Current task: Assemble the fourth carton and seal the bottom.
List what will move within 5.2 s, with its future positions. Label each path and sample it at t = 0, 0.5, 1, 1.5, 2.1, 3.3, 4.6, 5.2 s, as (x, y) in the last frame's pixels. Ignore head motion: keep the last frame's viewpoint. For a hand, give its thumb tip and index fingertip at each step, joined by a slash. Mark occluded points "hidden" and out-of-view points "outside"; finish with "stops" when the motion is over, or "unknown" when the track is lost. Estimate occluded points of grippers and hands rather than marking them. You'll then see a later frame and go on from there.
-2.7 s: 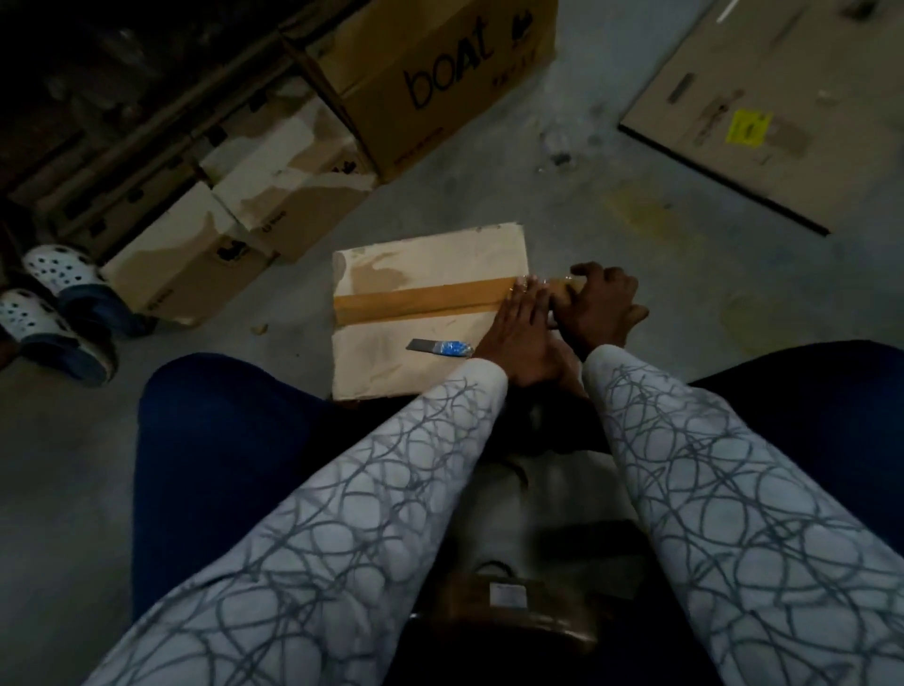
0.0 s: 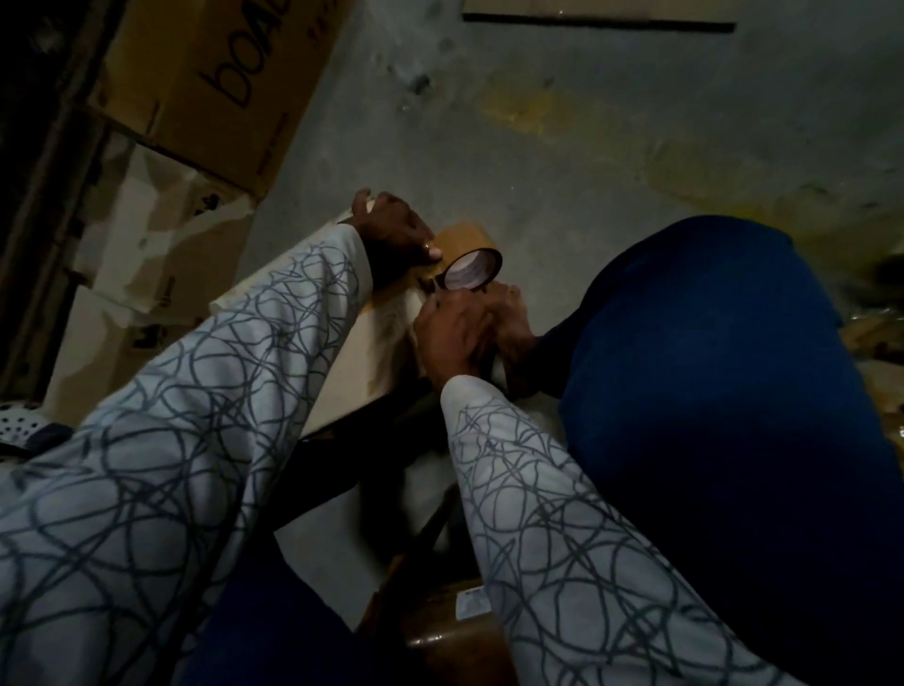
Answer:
brown packing tape roll: (463, 257) (472, 196) (298, 273) (296, 517) (362, 523) (389, 520) (404, 518) (455, 461)
cutter blade with blue grip: (432, 287) (434, 301) (446, 288) (357, 383) (364, 377) stops
left hand: (439, 261)/(428, 250) (447, 210)/(443, 224) (287, 304)/(301, 320) (290, 512)/(284, 551) (339, 511)/(336, 479) (290, 517)/(304, 454) (332, 352)/(321, 350) (401, 255)/(400, 248)
right hand: (448, 295)/(453, 302) (441, 306)/(443, 314) (439, 316)/(440, 308) (320, 409)/(344, 386) (341, 555)/(330, 487) (360, 532)/(384, 471) (358, 479)/(389, 453) (439, 423)/(442, 413)

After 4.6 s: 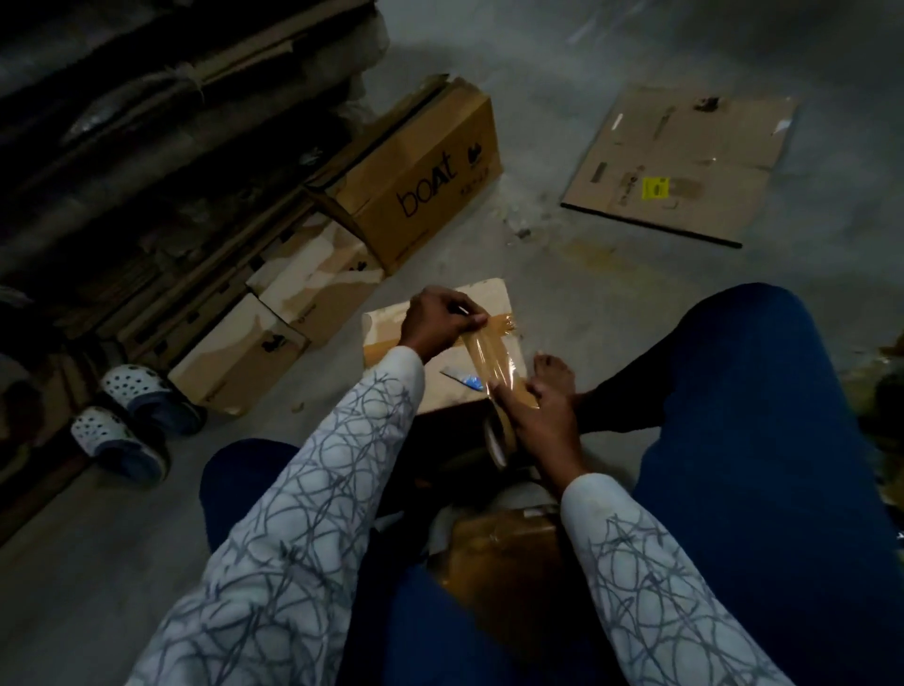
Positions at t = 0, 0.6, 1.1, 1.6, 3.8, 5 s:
brown packing tape roll: (510, 429) (540, 419) (530, 402) (514, 439) (536, 398) (527, 432)
left hand: (486, 323)/(482, 318) (520, 300)/(524, 293) (519, 276)/(518, 273) (508, 272)/(507, 270) (521, 356)/(533, 338) (480, 386)/(465, 397)
right hand: (496, 383)/(506, 389) (537, 387)/(534, 390) (527, 364)/(546, 346) (546, 367)/(544, 368) (525, 387)/(525, 390) (532, 425)/(525, 416)

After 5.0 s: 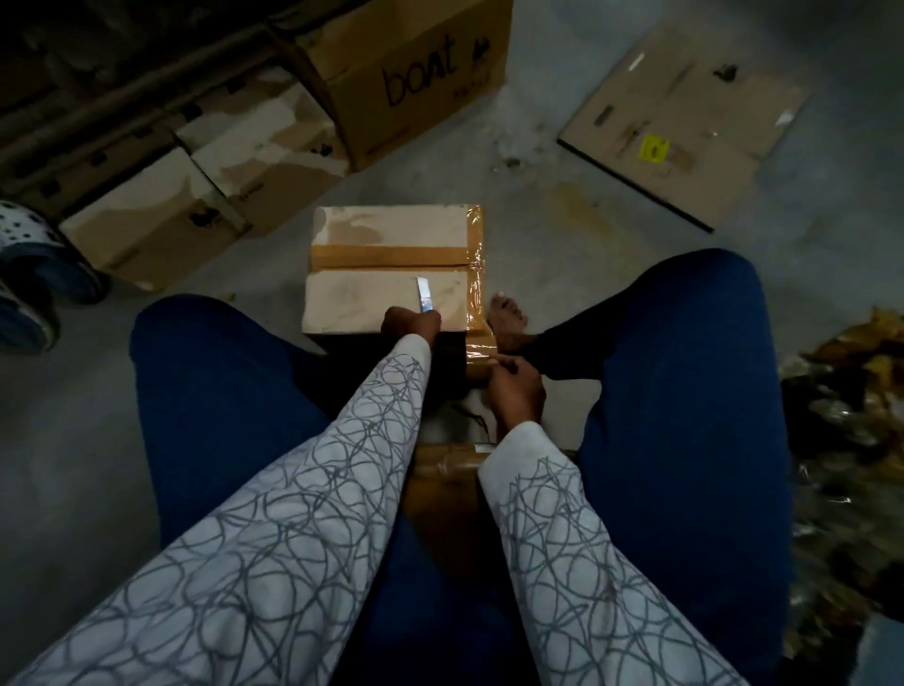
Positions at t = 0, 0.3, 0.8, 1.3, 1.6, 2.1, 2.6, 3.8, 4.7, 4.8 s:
brown packing tape roll: (487, 371) (480, 361) (485, 365) (474, 361) (476, 366) (477, 376) (475, 381) (469, 390) (333, 344) (331, 352)
cutter blade with blue grip: (425, 296) (440, 309) (466, 315) (489, 321) (487, 317) (477, 323) (500, 285) hidden (461, 306) (462, 311)
left hand: (445, 315)/(426, 323) (457, 332)/(460, 324) (481, 367)/(476, 365) (481, 344)/(465, 343) (485, 336)/(477, 351) (484, 347)/(482, 351) (486, 353)/(483, 351) (476, 363)/(468, 361) (336, 312)/(330, 320) (330, 318)/(325, 321)
right hand: (495, 365)/(489, 354) (496, 345)/(493, 343) (506, 341)/(496, 359) (490, 310)/(501, 310) (492, 313)/(507, 315) (483, 307)/(503, 310) (496, 286)/(491, 313) (478, 351)/(504, 311) (459, 352)/(455, 324) (468, 368)/(459, 338)

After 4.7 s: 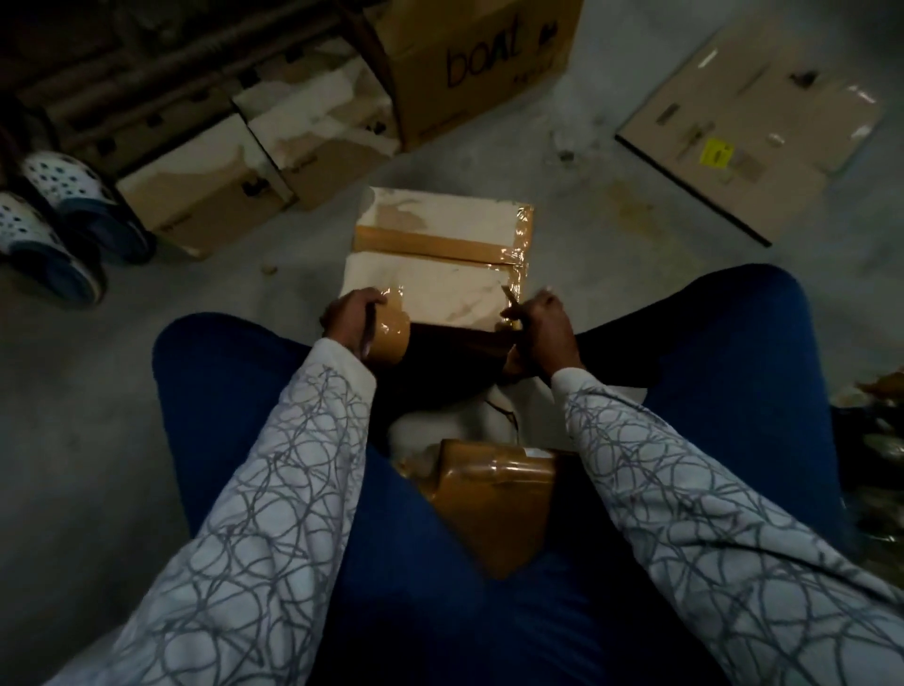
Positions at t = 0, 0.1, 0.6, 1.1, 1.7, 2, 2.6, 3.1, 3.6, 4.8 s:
small cardboard carton: (439, 266) (439, 266) (447, 271) (498, 250) stops
brown packing tape roll: (387, 330) (383, 337) (389, 333) (464, 365) (465, 348) (459, 345) (427, 342) (437, 358) (467, 347) (464, 324)
cutter blade with blue grip: (511, 301) (512, 306) (542, 288) (574, 268) (507, 346) (484, 347) (474, 352) (466, 356) (486, 324) (483, 306)
left hand: (394, 298)/(385, 305) (386, 303)/(379, 306) (397, 300)/(390, 307) (472, 341)/(463, 338) (462, 319)/(456, 313) (442, 301)/(437, 299) (392, 249)/(390, 249) (383, 256)/(376, 256) (382, 228)/(382, 232) (389, 227)/(396, 227)
right hand: (508, 348)/(506, 320) (514, 366)/(508, 335) (508, 333)/(545, 309) (546, 289)/(551, 271) (475, 333)/(475, 350) (447, 342)/(459, 345) (448, 341)/(437, 354) (422, 350)/(446, 374) (462, 332)/(476, 358) (460, 309)/(471, 334)

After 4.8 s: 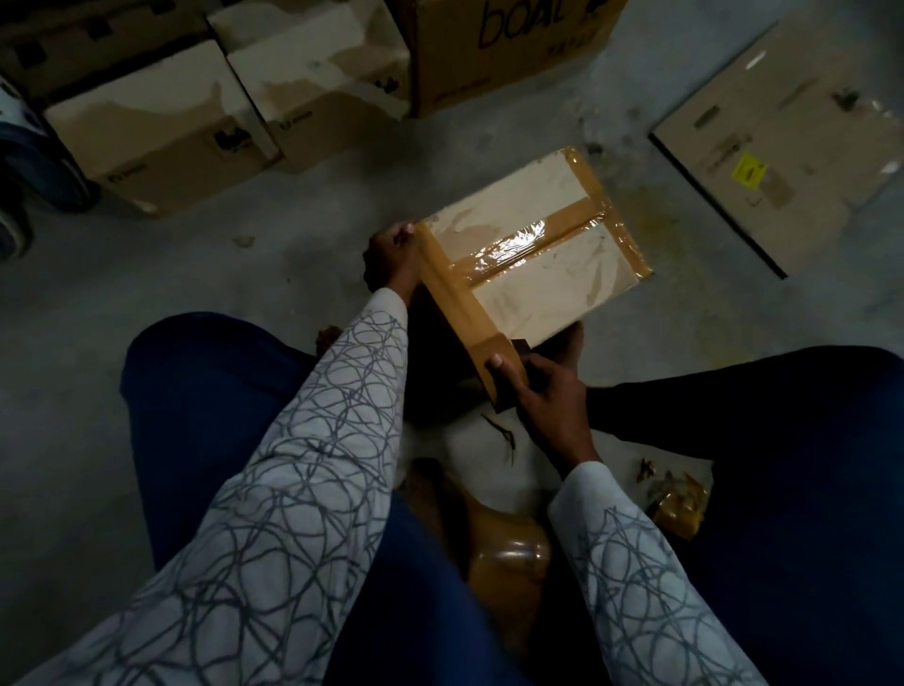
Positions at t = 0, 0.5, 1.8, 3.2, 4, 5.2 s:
brown packing tape roll: (499, 371) (537, 416) (529, 426) (526, 410) (501, 400) (515, 412)
cutter blade with blue grip: (524, 352) hidden hidden hidden (525, 315) (499, 353)
left hand: (408, 227)/(414, 224) (406, 229)/(411, 227) (403, 227)/(410, 225) (532, 349)/(529, 368) (494, 374)/(508, 373) (513, 378)/(523, 386)
right hand: (498, 355)/(503, 381) (524, 376)/(538, 410) (511, 373)/(534, 408) (526, 377)/(522, 405) (510, 363)/(514, 343) (519, 356)/(517, 349)

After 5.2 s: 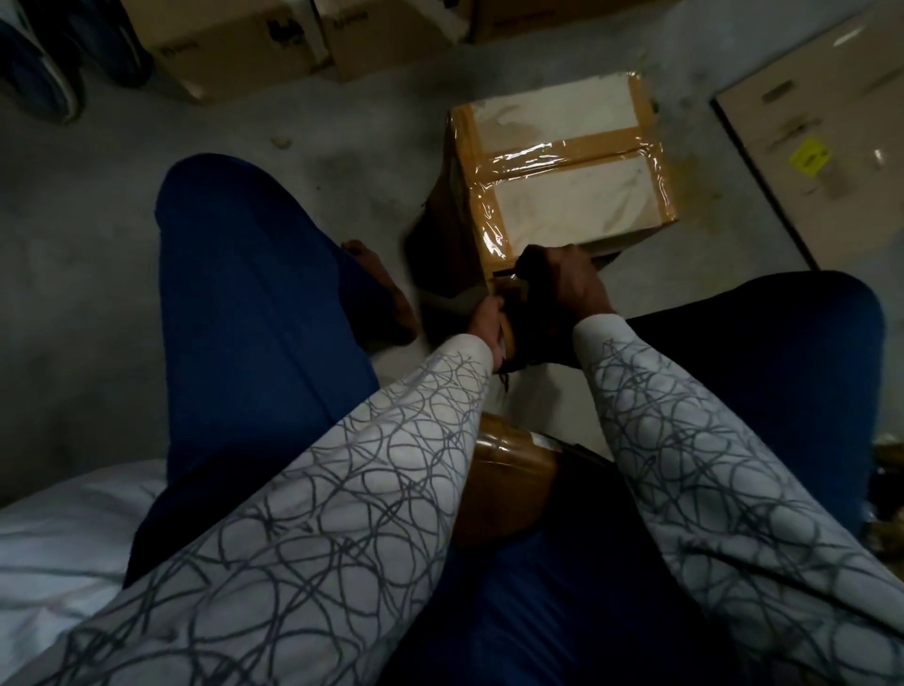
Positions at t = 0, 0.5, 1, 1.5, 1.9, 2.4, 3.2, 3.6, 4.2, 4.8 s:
small cardboard carton: (558, 181) (558, 181) (558, 181) (558, 181) (558, 181) (591, 127) (549, 89) (557, 129) (542, 153) (536, 169)
brown packing tape roll: (511, 332) (510, 338) (444, 270) (448, 252) (426, 143) (438, 87) (366, 39) (406, 148) (406, 82) (483, 143)
cutter blade with blue grip: (507, 273) (510, 241) (513, 209) (501, 204) (680, 97) (701, 114) (674, 184) (661, 217) (549, 181) (533, 213)
left hand: (515, 297)/(525, 311) (515, 307)/(515, 324) (456, 238)/(459, 250) (434, 230)/(432, 243) (448, 135)/(435, 143) (473, 58)/(450, 86) (426, 103)/(378, 42) (424, 182)/(447, 164) (479, 157)/(436, 80) (506, 225)/(519, 144)

